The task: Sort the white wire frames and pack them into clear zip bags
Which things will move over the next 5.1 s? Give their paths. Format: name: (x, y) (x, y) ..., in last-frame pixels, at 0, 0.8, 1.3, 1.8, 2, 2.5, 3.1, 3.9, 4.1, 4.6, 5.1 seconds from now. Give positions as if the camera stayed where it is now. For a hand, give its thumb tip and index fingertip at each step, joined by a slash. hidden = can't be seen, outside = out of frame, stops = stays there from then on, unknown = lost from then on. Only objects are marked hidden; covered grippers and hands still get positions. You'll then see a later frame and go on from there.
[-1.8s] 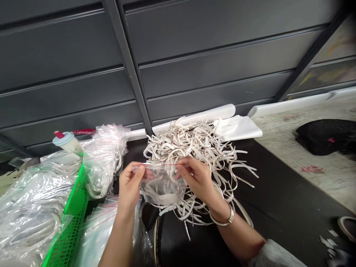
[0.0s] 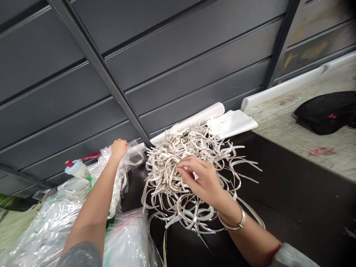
left hand: (129, 146)/(127, 146) (131, 172)/(132, 165) (137, 253)/(131, 238) (140, 247)/(135, 232) (139, 247)/(136, 232) (140, 234)/(140, 220) (144, 195)/(147, 194) (148, 188)/(150, 189) (149, 182)/(151, 179) (144, 188)/(150, 184) (143, 187)/(150, 184)
right hand: (181, 170)/(177, 172) (183, 172)/(180, 172) (164, 176)/(160, 174) (170, 170)/(167, 171) (182, 155)/(180, 158) (201, 142)/(196, 144) (177, 179)/(166, 179) (189, 177)/(182, 179) (193, 161)/(185, 161) (186, 168)/(185, 170) (181, 166)/(185, 167)

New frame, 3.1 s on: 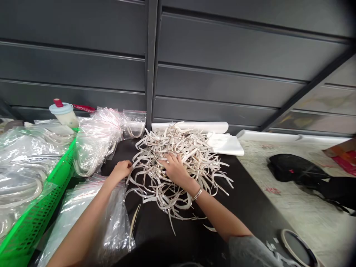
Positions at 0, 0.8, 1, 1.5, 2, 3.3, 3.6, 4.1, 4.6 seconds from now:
bundle of white wire frames: hidden hidden hidden hidden hidden (170, 154) (164, 148) stops
left hand: (130, 167)/(132, 168) (141, 162)/(141, 164) (149, 157)/(150, 155) (149, 159)/(153, 159) (148, 158)/(153, 159) (167, 160)/(162, 164) (161, 154)/(160, 156) (159, 152)/(162, 156) (163, 155)/(166, 158)
right hand: (170, 166)/(161, 162) (187, 167)/(179, 167) (192, 157)/(184, 154) (181, 161)/(179, 161) (180, 157)/(181, 159) (180, 151)/(180, 153) (171, 158)/(171, 160) (166, 160)/(170, 167) (168, 164)/(171, 168)

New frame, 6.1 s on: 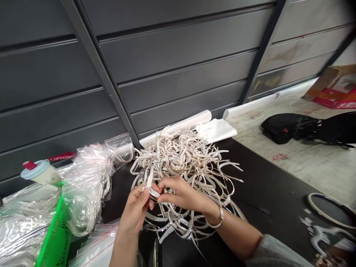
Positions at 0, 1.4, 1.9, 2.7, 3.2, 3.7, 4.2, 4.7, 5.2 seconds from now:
bundle of white wire frames: (151, 183) (146, 179) (143, 180) (146, 180) (147, 183) (136, 175) (159, 180) (160, 175) (163, 184)
left hand: (149, 187)/(156, 190) (142, 181)/(149, 178) (142, 181)/(146, 178) (146, 180)/(148, 178) (140, 179)/(144, 176) (141, 180)/(145, 177) (163, 194)/(169, 195) (165, 195)/(168, 197) (171, 207)/(179, 201)
right hand: (156, 200)/(158, 197) (161, 189)/(159, 191) (177, 153)/(174, 150) (177, 162)/(180, 159) (164, 181)/(162, 184) (174, 169)/(167, 167) (170, 166)/(170, 167) (162, 178)/(156, 172) (158, 186)/(147, 190)

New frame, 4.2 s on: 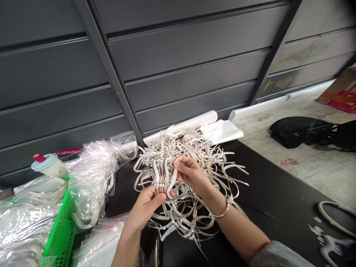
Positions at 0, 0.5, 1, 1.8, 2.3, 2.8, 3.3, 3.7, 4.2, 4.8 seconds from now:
bundle of white wire frames: (164, 178) (165, 174) (167, 182) (169, 181) (171, 175) (179, 182) (189, 174) (185, 181) (183, 181) (172, 187)
clear zip bag: hidden hidden hidden hidden hidden hidden hidden outside outside (126, 228)
left hand: (167, 192)/(173, 193) (170, 193)/(172, 195) (175, 206)/(183, 200) (176, 209)/(182, 199) (177, 191)/(175, 191) (89, 161)/(97, 159) (104, 236)/(102, 245) outside outside (126, 235)/(125, 241)
right hand: (175, 165)/(175, 165) (167, 176)/(161, 170) (163, 183)/(151, 188) (164, 179)/(152, 185) (169, 170)/(157, 172) (178, 162)/(174, 167) (187, 165)/(183, 172) (177, 174)/(177, 177) (172, 189)/(173, 192) (155, 205)/(154, 206)

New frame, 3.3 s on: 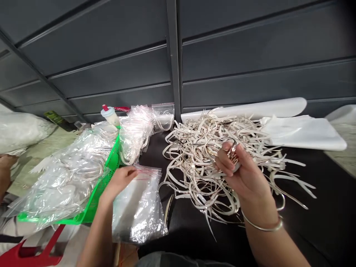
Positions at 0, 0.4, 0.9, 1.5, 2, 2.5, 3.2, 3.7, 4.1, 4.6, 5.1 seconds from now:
bundle of white wire frames: (234, 155) (225, 160) (226, 158) (206, 160) (223, 154) (219, 154) (211, 157) (222, 153) (258, 158) (212, 174) (202, 170)
clear zip bag: hidden (141, 198) (142, 198) (154, 173) (177, 160) (190, 158) (183, 156) (180, 160) (179, 162) (178, 155) (195, 178)
left hand: (139, 171)/(136, 176) (135, 189)/(132, 191) (136, 191)/(133, 191) (154, 177)/(153, 181) (188, 167)/(185, 170) (193, 160)/(188, 170) (183, 160)/(184, 150) (172, 154)/(183, 143) (174, 152)/(176, 150) (179, 159)/(182, 158) (215, 201)/(224, 207)
right hand: (236, 145)/(226, 150) (218, 151)/(217, 154) (210, 160)/(209, 163) (185, 167)/(182, 168) (196, 164)/(197, 168) (192, 166)/(192, 169) (190, 171)/(192, 172) (196, 164)/(199, 169) (233, 164)/(235, 162) (183, 173)/(175, 168) unknown

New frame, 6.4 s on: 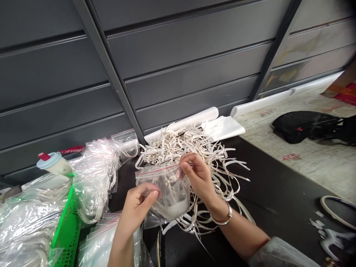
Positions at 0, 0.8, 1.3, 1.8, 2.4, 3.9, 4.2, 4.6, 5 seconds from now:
bundle of white wire frames: (171, 202) (162, 192) (161, 189) (162, 194) (170, 202) (127, 154) stops
clear zip bag: (164, 191) (153, 182) (156, 182) (159, 187) (169, 198) (126, 148) stops
left hand: (156, 190)/(158, 191) (133, 177)/(137, 178) (134, 176)/(139, 175) (142, 174)/(143, 178) (157, 186)/(158, 186) (121, 143)/(119, 144) (121, 140)/(118, 137) (120, 150)/(115, 142) (112, 214)/(114, 206)
right hand: (182, 163)/(183, 163) (166, 168)/(167, 174) (170, 166)/(169, 170) (170, 175)/(172, 176) (167, 183)/(167, 184) (199, 161)/(194, 163) (202, 161)/(197, 163) (204, 160)/(201, 163) (191, 167)/(189, 166)

